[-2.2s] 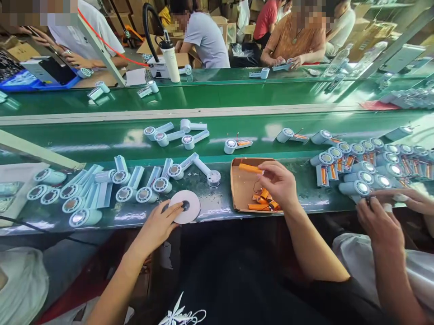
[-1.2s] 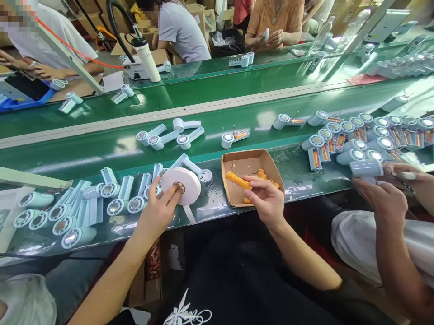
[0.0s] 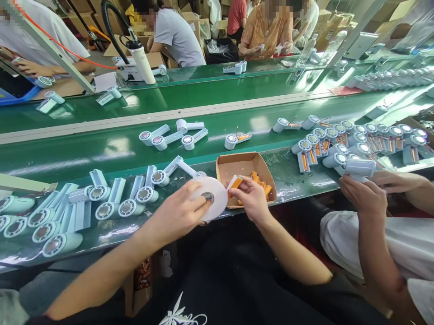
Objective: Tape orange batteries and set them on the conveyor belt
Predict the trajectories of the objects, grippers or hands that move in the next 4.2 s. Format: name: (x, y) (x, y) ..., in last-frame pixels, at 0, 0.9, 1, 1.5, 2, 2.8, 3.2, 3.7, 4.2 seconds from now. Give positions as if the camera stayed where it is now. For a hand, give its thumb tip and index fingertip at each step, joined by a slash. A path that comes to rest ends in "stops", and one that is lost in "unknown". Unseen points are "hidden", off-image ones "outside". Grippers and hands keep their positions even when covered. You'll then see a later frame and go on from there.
white tape roll: (208, 198) (176, 217) (176, 217) (176, 217) (176, 217) (176, 217) (176, 204) (198, 184) (213, 186)
orange battery: (235, 183) (284, 194) (287, 192) (245, 157) (246, 147) (248, 136) stops
orange battery: hidden hidden hidden hidden hidden hidden (251, 187) (256, 175) (242, 182)
light blue fan housing: (193, 139) (193, 139) (206, 129) (210, 141) (214, 142) (240, 133) stops
left hand: (202, 210)/(214, 206) (196, 163)/(191, 158) (203, 147)/(199, 141) (210, 149)/(209, 144) (216, 141)/(214, 138) (193, 191)/(196, 183) (174, 220)/(180, 208) (188, 195)/(204, 190) (198, 195)/(215, 192)
right hand: (226, 192)/(228, 182) (283, 192)/(284, 184) (287, 192)/(288, 184) (240, 153)/(241, 144) (217, 145)/(216, 144) (241, 173)/(236, 171) (257, 185)/(249, 187) (246, 184)/(248, 167) (236, 199)/(241, 176)

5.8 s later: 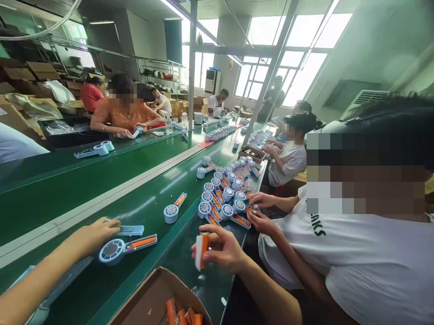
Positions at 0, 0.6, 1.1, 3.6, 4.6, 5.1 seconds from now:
orange battery: (202, 250) (127, 221) (132, 226) (165, 216) stops
light blue fan housing: (122, 230) (122, 226) (127, 224) (158, 227) stops
left hand: (117, 244)/(119, 241) (130, 226)/(126, 223) (137, 219)/(134, 216) unknown
right hand: (201, 269)/(195, 236) (132, 228)/(126, 215) (136, 230)/(131, 220) outside unknown

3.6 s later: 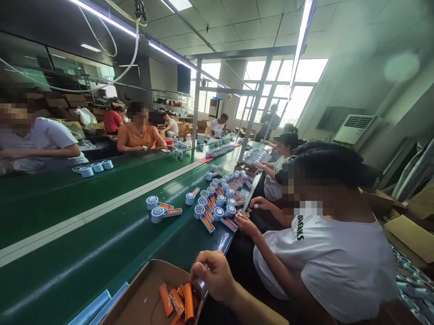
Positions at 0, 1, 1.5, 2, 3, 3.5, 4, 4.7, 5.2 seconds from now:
orange battery: hidden hidden hidden hidden hidden (147, 302) outside (185, 299) (148, 287)
light blue fan housing: hidden outside outside outside outside outside outside outside (63, 319)

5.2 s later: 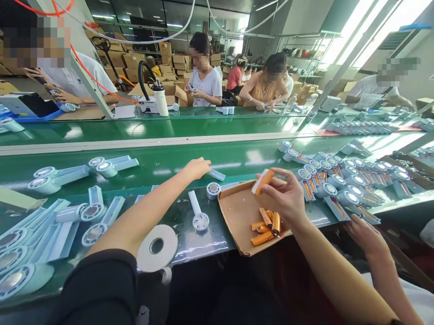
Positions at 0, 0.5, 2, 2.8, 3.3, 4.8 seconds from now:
white tape roll: (157, 247) (157, 247) (167, 238) (206, 235) (208, 239) (221, 259)
orange battery: (263, 181) (222, 167) (234, 167) stops
orange battery: hidden hidden hidden hidden (236, 200) (245, 230)
light blue fan housing: (211, 172) (214, 172) (227, 164) stops
left hand: (201, 180)/(206, 177) (214, 173)/(212, 170) (165, 259)/(170, 241) (197, 255)/(207, 240) (200, 261)/(211, 245) (203, 280)/(225, 265)
right hand: (258, 185)/(265, 172) (221, 170)/(218, 164) (228, 248)/(217, 221) (247, 217)/(242, 213) (235, 210)/(232, 206) (254, 267)/(264, 270)

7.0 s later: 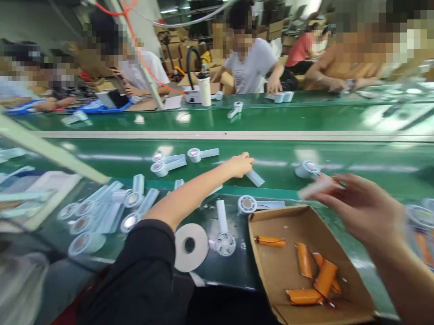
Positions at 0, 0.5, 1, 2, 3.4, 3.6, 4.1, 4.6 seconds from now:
white tape roll: (189, 246) (189, 246) (189, 246) (189, 246) (231, 229) (236, 226) (222, 220) (229, 240)
orange battery: (317, 188) (264, 172) (269, 171) hidden (339, 190) stops
orange battery: hidden hidden hidden hidden (284, 249) (287, 241) (272, 220) (280, 273)
light blue fan housing: (250, 172) (254, 172) (260, 172) (271, 174) (310, 179) stops
left hand: (242, 173)/(243, 174) (248, 174)/(251, 172) (249, 172)/(252, 176) (261, 178)/(265, 169) (207, 263)/(260, 271) (220, 263)/(274, 280) (221, 253)/(252, 255) (219, 265)/(241, 271)
right hand: (308, 187)/(318, 176) (265, 172)/(263, 164) (268, 170)/(265, 162) (267, 173)/(269, 166) (284, 282)/(278, 236) (297, 282)/(290, 229) outside/(258, 278) outside/(278, 247)

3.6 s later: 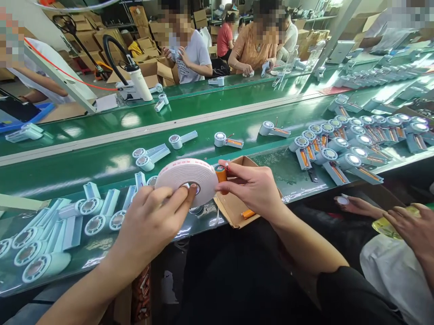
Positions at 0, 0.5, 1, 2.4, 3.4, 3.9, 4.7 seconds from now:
white tape roll: (186, 182) (174, 182) (189, 200) (174, 233) (168, 233) (165, 232) (197, 179)
orange battery: (221, 178) (214, 172) (223, 200) (303, 188) (224, 141) (234, 143) (234, 143)
orange battery: hidden hidden hidden hidden hidden (258, 199) (249, 238)
light blue fan housing: (182, 139) (182, 139) (182, 139) (211, 142) (219, 138) (226, 141) (226, 141)
left hand: (175, 205)/(207, 194) (174, 198)/(186, 181) (178, 211)/(194, 206) (208, 147)/(207, 144) (220, 138)/(219, 133) (164, 240)/(169, 223) (188, 198)/(197, 190)
right hand: (216, 186)/(214, 165) (216, 235)/(210, 210) (222, 212)/(214, 181) (295, 179)/(301, 169) (223, 148)/(221, 145) (241, 186)/(238, 179) (244, 224)/(219, 204)

